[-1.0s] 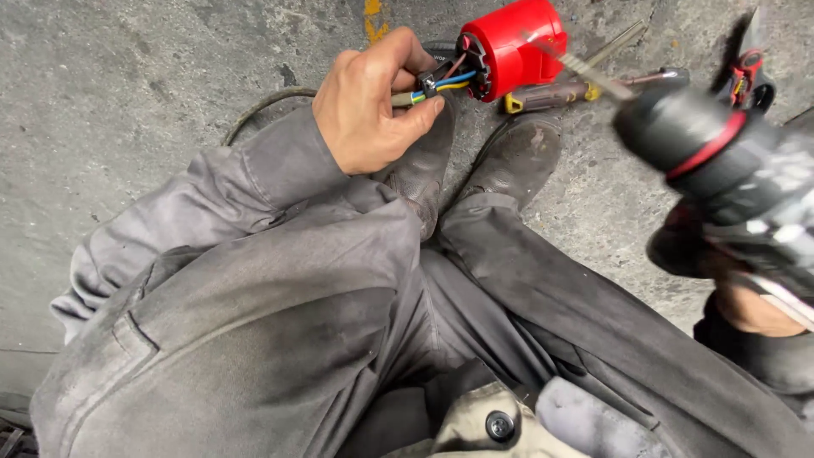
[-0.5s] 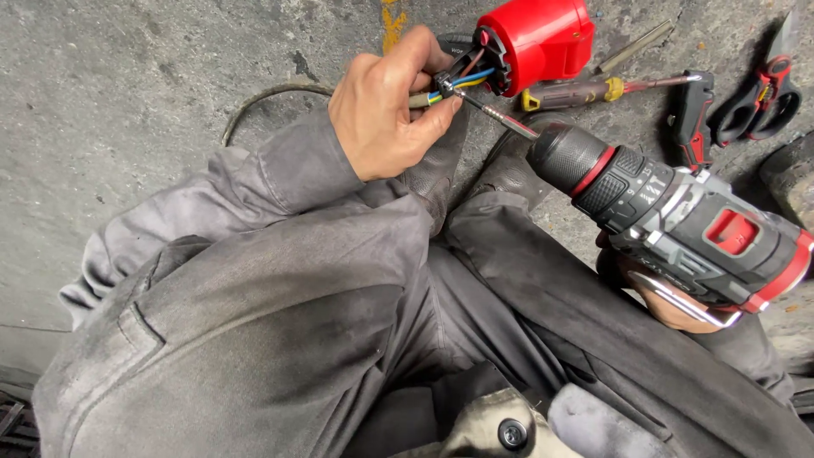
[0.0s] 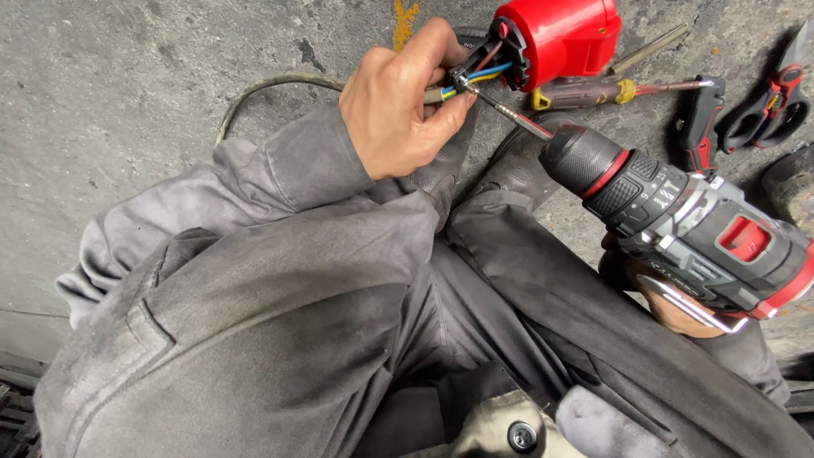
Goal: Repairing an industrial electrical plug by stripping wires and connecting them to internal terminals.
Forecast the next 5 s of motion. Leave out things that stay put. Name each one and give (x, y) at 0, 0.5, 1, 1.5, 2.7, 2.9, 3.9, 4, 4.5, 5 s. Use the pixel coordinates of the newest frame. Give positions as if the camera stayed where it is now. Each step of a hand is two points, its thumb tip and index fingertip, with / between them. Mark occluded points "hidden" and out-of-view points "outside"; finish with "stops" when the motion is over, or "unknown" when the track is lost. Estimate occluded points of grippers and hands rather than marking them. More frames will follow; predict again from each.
red industrial plug: (556, 38) (548, 41) (550, 55) (541, 70) (506, 133) (509, 123) (507, 136) (508, 139) (509, 133) (505, 131)
grey and red cordless drill: (697, 229) (697, 223) (602, 274) (595, 280) (559, 270) (563, 268) (555, 269) stops
left hand: (464, 96)/(455, 66) (463, 101)/(457, 61) (461, 116)/(454, 78) (451, 123)/(457, 55) (435, 149)/(435, 115) (441, 149)/(434, 111) (437, 154)/(440, 113) (441, 152)/(444, 113) (439, 152)/(443, 105) (438, 150)/(445, 101)
right hand: (704, 254)/(694, 224) (630, 259)/(635, 227) (598, 276)/(614, 235) (588, 278)/(609, 228) (571, 275)/(563, 216) (571, 282)/(567, 213) (563, 274)/(559, 215) (564, 278)/(557, 215) (560, 281)/(563, 214) (558, 276)/(558, 212)

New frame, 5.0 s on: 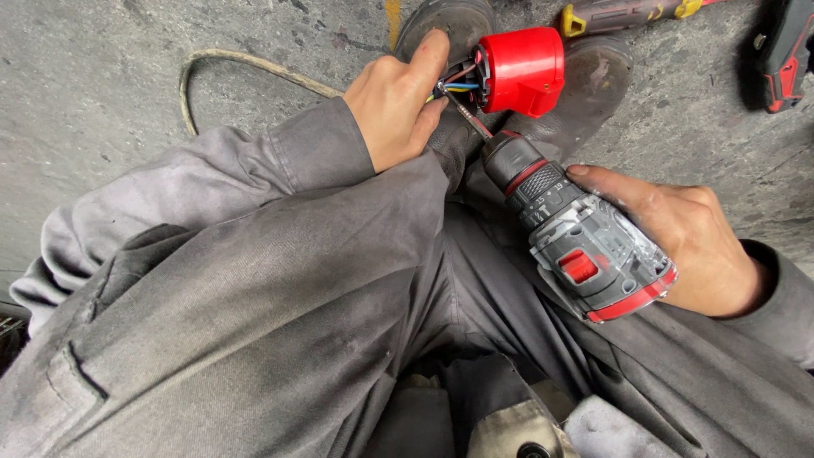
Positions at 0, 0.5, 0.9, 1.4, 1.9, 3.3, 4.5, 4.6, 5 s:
red industrial plug: (520, 71) (521, 72) (522, 70) (516, 72) (524, 36) outside outside outside outside
grey and red cordless drill: (585, 237) (590, 235) (597, 232) (592, 229) (719, 238) outside stops
grey three-wire power cable: (242, 56) (243, 56) (245, 57) (243, 52) (246, 56) (428, 42) (305, 76) (308, 77) (313, 75)
left hand: (440, 105)/(442, 42) (441, 108)/(441, 50) (444, 109)/(443, 58) (438, 107)/(442, 68) (443, 94)/(432, 62) outside (511, 41)/outside (510, 46)/outside (522, 36)/outside
right hand: (592, 245)/(589, 169) (589, 251)/(589, 168) (588, 249)/(598, 163) (588, 248)/(590, 160) (698, 273)/(704, 171) outside (542, 63)/(590, 45) (538, 69)/(584, 41) (544, 58)/(576, 48)

